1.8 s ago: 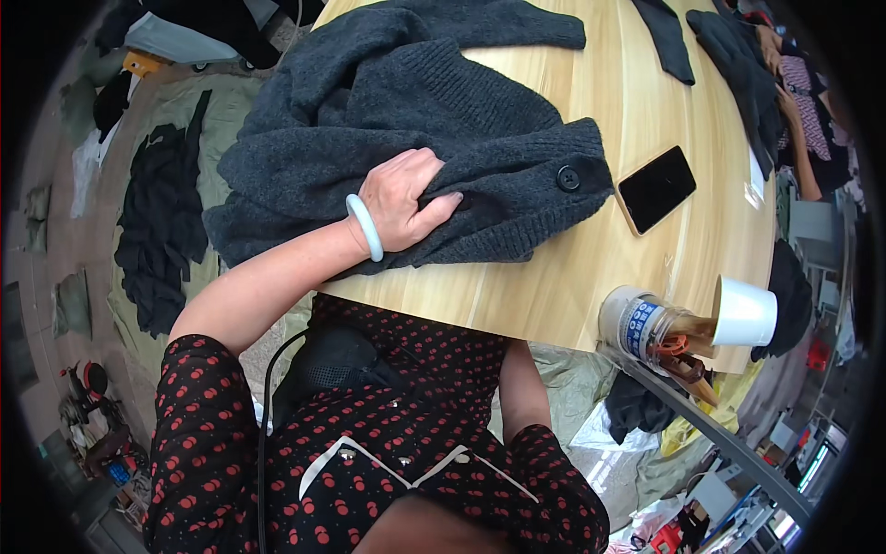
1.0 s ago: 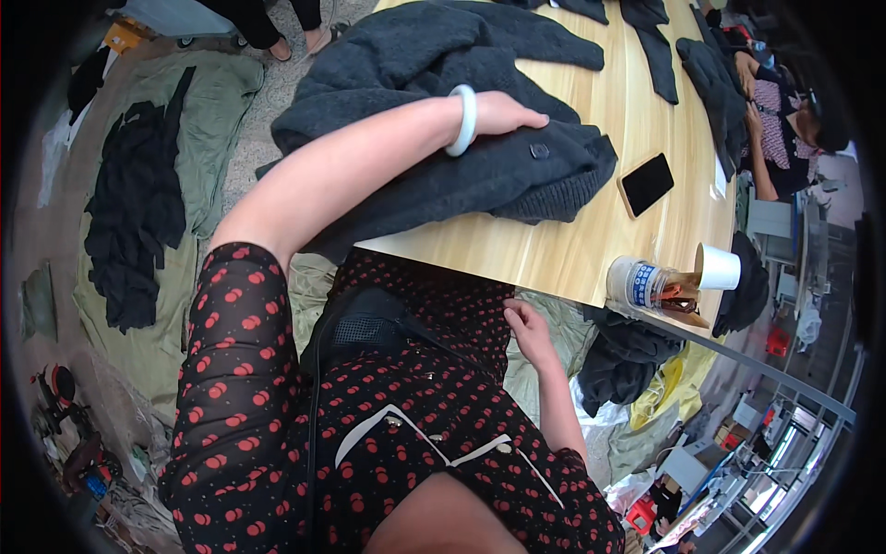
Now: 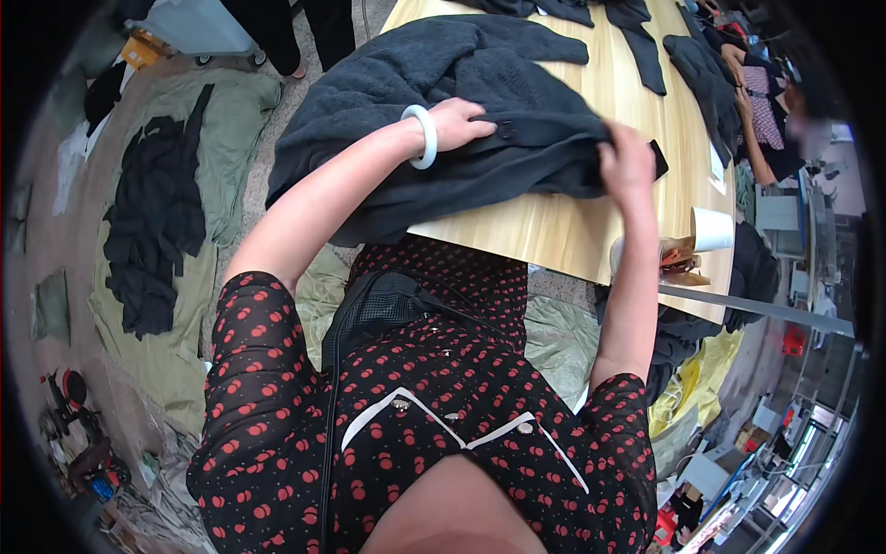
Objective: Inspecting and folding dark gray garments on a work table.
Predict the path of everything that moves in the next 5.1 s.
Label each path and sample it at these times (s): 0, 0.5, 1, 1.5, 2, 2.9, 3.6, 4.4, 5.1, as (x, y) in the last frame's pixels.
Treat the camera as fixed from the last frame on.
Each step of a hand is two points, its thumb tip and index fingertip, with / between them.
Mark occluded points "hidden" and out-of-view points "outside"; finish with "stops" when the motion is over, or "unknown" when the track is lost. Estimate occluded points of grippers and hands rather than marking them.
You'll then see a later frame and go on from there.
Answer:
dark gray buttoned cardigan: (443, 118) (459, 116) (462, 112) (459, 115) (461, 116) (476, 124) (453, 123) stops
left hand: (496, 131)/(480, 131) (500, 145)/(480, 138) (497, 136)/(492, 143) (499, 159)/(486, 146) (487, 151)/(486, 140) (438, 121)/(435, 110) (442, 71)/(426, 80) (467, 82)/(462, 87) (467, 108)/(446, 109)
right hand: (609, 138)/(609, 120) (510, 189)/(513, 175) (515, 159)/(510, 147) (518, 161)/(517, 142) (521, 159)/(516, 144) (615, 95)/(610, 82) (494, 142)/(489, 120) (487, 113)/(483, 102) (489, 119)/(484, 97)

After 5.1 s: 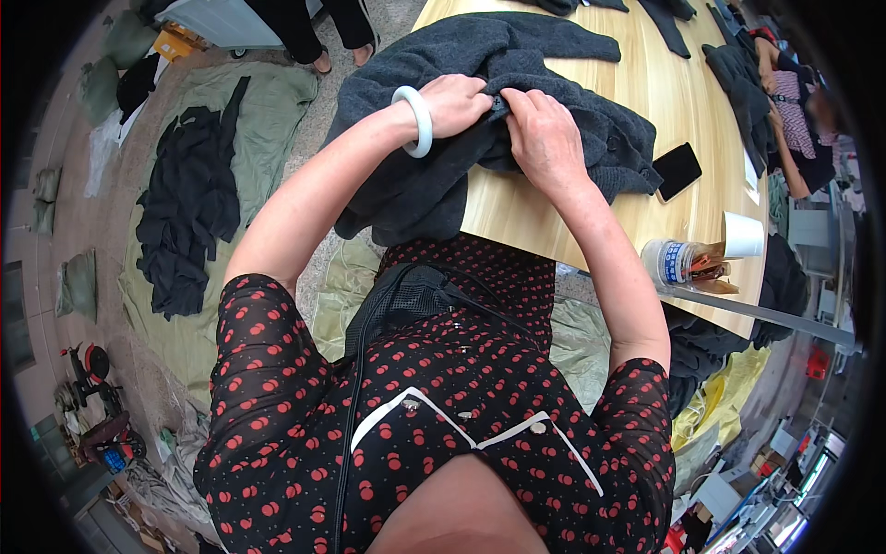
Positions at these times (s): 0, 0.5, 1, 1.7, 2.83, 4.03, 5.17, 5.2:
dark gray buttoned cardigan: (485, 114) (483, 113) (477, 111) (440, 111) hidden hidden hidden hidden
dark gray buttoned cardigan: hidden hidden hidden outside outside outside (497, 129) (499, 127)
left hand: (495, 103)/(475, 104) (485, 111)/(474, 102) (486, 120)/(472, 116) (444, 171)/(423, 72) (139, 102)/(119, 100) (459, 81)/(439, 44) (421, 54)/(413, 60) (415, 47)/(410, 52)
right hand: (517, 114)/(512, 91) (513, 115)/(510, 98) (513, 122)/(510, 102) (515, 113)/(502, 97) (497, 66)/(518, 35) unknown

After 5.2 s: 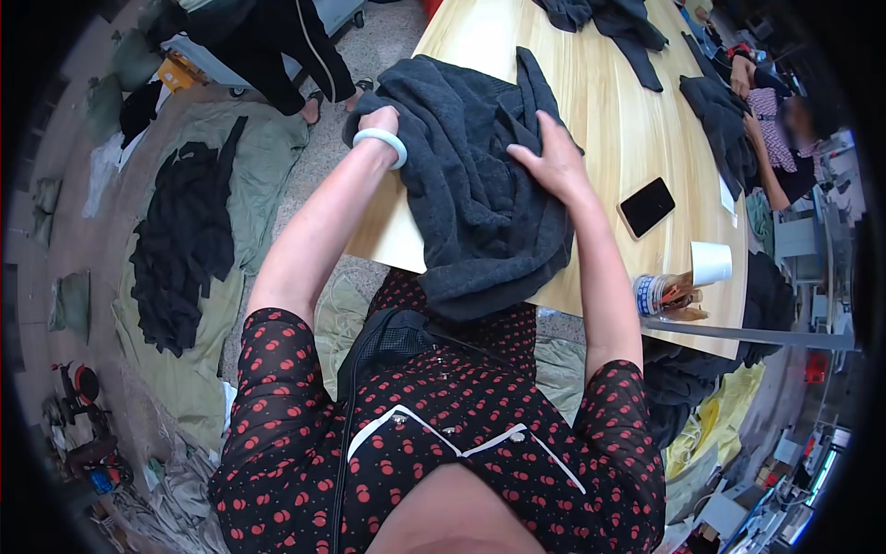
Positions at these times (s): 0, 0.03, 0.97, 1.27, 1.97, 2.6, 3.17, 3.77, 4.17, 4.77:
dark gray buttoned cardigan: (471, 180) (472, 178) (462, 178) (458, 173) (462, 150) (467, 173) (474, 184) (477, 182) (477, 184) (485, 188)
left hand: (397, 111)/(391, 116) (392, 104)/(388, 109) (347, 177)/(349, 161) (340, 118)/(358, 109) (350, 158)/(369, 148) (470, 230)/(454, 173) (496, 161)/(505, 133) (412, 183)/(409, 170) (529, 144)/(499, 119) (529, 136)/(517, 127)
right hand: (526, 146)/(543, 124) (521, 147)/(537, 128) (525, 232)/(530, 228) (479, 143)/(465, 131) (559, 10)/(541, 0) (561, 204)/(571, 159) (534, 241)/(539, 202) (560, 206)/(563, 191) (558, 240)/(557, 224) (591, 227)/(588, 209)

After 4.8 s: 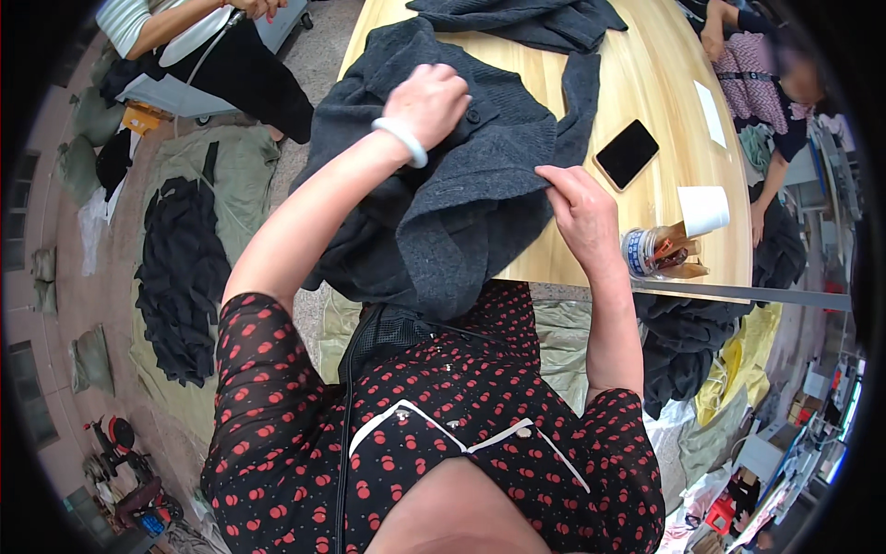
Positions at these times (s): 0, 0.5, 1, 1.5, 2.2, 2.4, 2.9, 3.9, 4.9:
dark gray buttoned cardigan: (436, 166) (445, 160) (437, 156) (445, 159) (448, 161) (445, 159) (437, 155) (420, 167) (409, 195)
left hand: (469, 101)/(455, 94) (443, 103)/(444, 100) (430, 87)/(425, 77) (434, 85)/(428, 77) (438, 86)/(432, 78) (433, 84)/(427, 76) (432, 88)/(429, 81) (462, 111)/(454, 107) (473, 165)/(464, 155)
right hand: (555, 187)/(547, 168) (543, 159)/(535, 145) (505, 185)/(502, 176) (506, 185)/(504, 180) (509, 185)/(506, 177) (506, 184)/(503, 175) (501, 181)/(497, 172) (538, 201)/(532, 186) (530, 155)/(517, 140)

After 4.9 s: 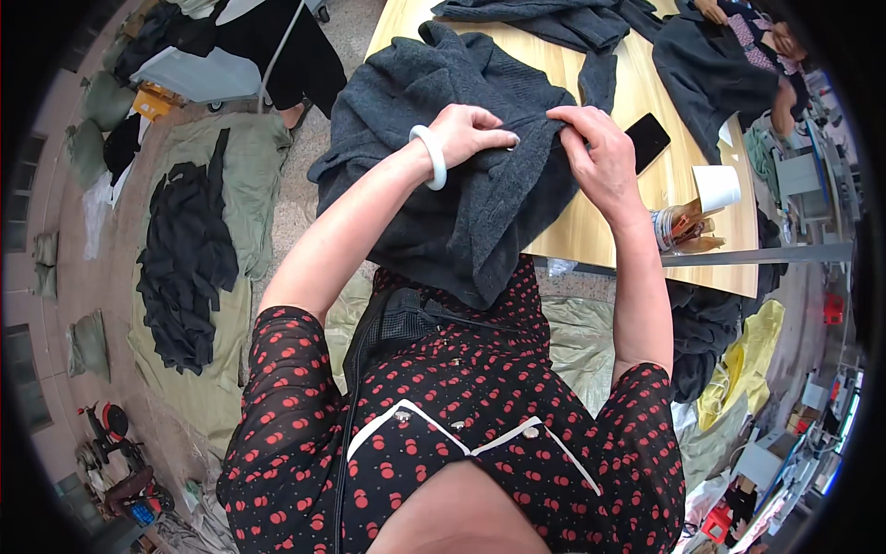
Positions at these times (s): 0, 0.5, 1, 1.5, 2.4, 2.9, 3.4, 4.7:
dark gray buttoned cardigan: (450, 159) (450, 154) (439, 164) (437, 166) (437, 161) (437, 144) (418, 136) hidden
left hand: (511, 138)/(500, 130) (514, 97)/(504, 103) (520, 107)/(500, 110) (513, 130)/(499, 124) (505, 131)/(505, 119) (494, 173)/(473, 126) (493, 247)/(482, 218) unknown
right hand: (569, 127)/(558, 112) (549, 124)/(544, 110) (538, 123)/(533, 102) (530, 135)/(530, 118) (535, 124)/(536, 103) (561, 63)/(552, 53) outside unknown

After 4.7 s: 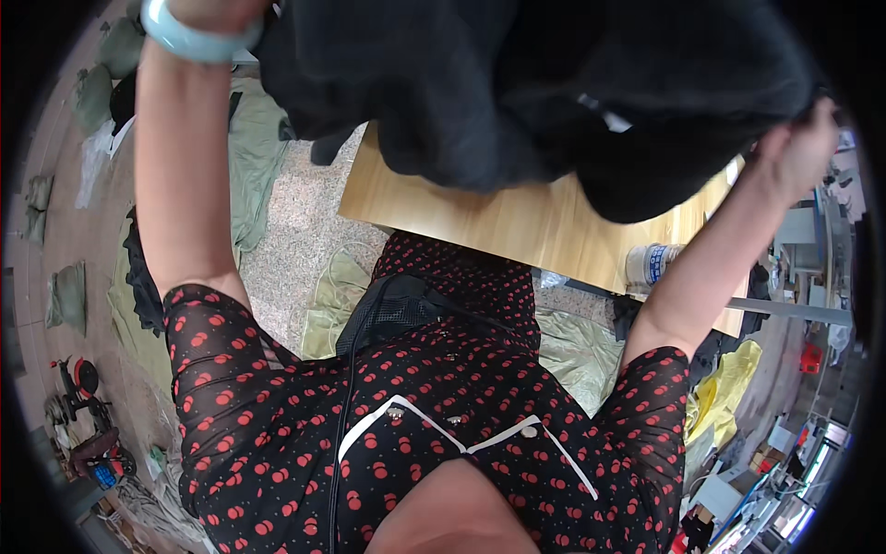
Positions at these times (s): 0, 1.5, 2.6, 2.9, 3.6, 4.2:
dark gray buttoned cardigan: hidden (487, 166) (499, 162) (517, 156) stops

